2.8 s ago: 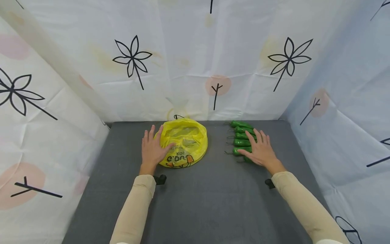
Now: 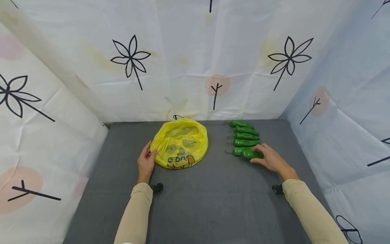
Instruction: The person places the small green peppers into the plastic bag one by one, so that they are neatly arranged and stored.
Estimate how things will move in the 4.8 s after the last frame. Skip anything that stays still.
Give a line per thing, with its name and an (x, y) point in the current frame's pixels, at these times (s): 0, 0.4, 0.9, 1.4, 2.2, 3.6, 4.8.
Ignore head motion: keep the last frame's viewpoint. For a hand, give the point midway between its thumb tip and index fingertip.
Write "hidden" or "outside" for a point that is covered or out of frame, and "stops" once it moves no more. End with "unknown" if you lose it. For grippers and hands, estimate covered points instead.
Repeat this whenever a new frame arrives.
small green pepper: (252, 155) (249, 147) (242, 137) (234, 133) (216, 128) (189, 128) (181, 133)
right hand: (251, 157) (248, 149) (243, 138) (235, 134) (217, 128) (190, 129) (181, 134)

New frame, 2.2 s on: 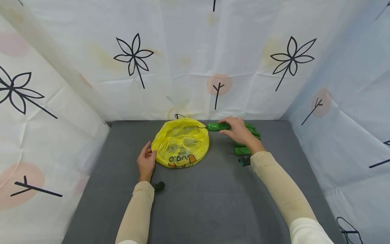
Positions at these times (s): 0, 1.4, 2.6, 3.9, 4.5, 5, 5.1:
small green pepper: (218, 127) (191, 128) (183, 133) (183, 136) stops
right hand: (218, 128) (191, 128) (182, 134) (181, 134) (183, 129) (186, 129) (187, 129)

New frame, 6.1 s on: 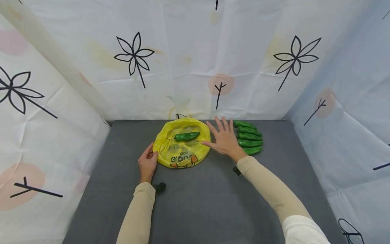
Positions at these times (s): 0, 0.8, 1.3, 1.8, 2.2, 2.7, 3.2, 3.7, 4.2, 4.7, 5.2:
right hand: (204, 133) (218, 136) (227, 139) (236, 142) (244, 145) (248, 148) (247, 152) (246, 153) (246, 153) (244, 150) (241, 146)

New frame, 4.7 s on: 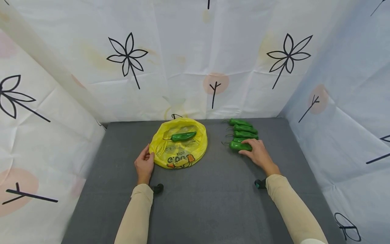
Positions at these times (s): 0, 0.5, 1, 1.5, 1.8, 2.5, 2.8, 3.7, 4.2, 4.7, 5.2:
small green pepper: (241, 146) (237, 143) (230, 141) (221, 137) (216, 134) (204, 131) (198, 132) (181, 136) (179, 138) (178, 140) (178, 142)
right hand: (241, 148) (238, 145) (229, 143) (221, 139) (216, 135) (204, 132) (198, 133) (182, 136) (178, 139) stops

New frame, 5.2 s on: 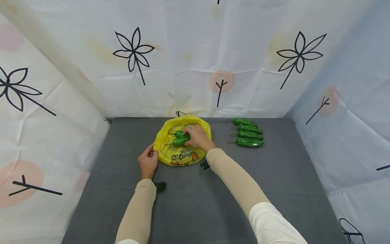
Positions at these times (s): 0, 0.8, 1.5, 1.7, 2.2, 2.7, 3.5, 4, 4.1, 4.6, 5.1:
right hand: (183, 140) (183, 137) (186, 128) (188, 128) (194, 129) (201, 133) (220, 138) (231, 140) (234, 140) (245, 142) (248, 144)

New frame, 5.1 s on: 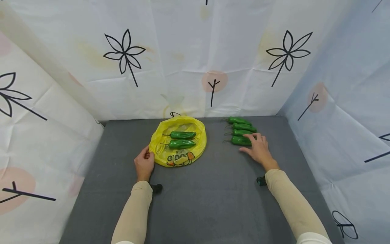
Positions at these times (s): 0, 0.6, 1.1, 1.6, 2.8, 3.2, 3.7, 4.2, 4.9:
small green pepper: (242, 141) (241, 143) (235, 145) (232, 145) (219, 139) (213, 139) (204, 142) (195, 144) (181, 148)
right hand: (242, 142) (242, 143) (236, 144) (232, 144) (219, 138) (215, 139) (205, 142) (195, 143) (183, 148)

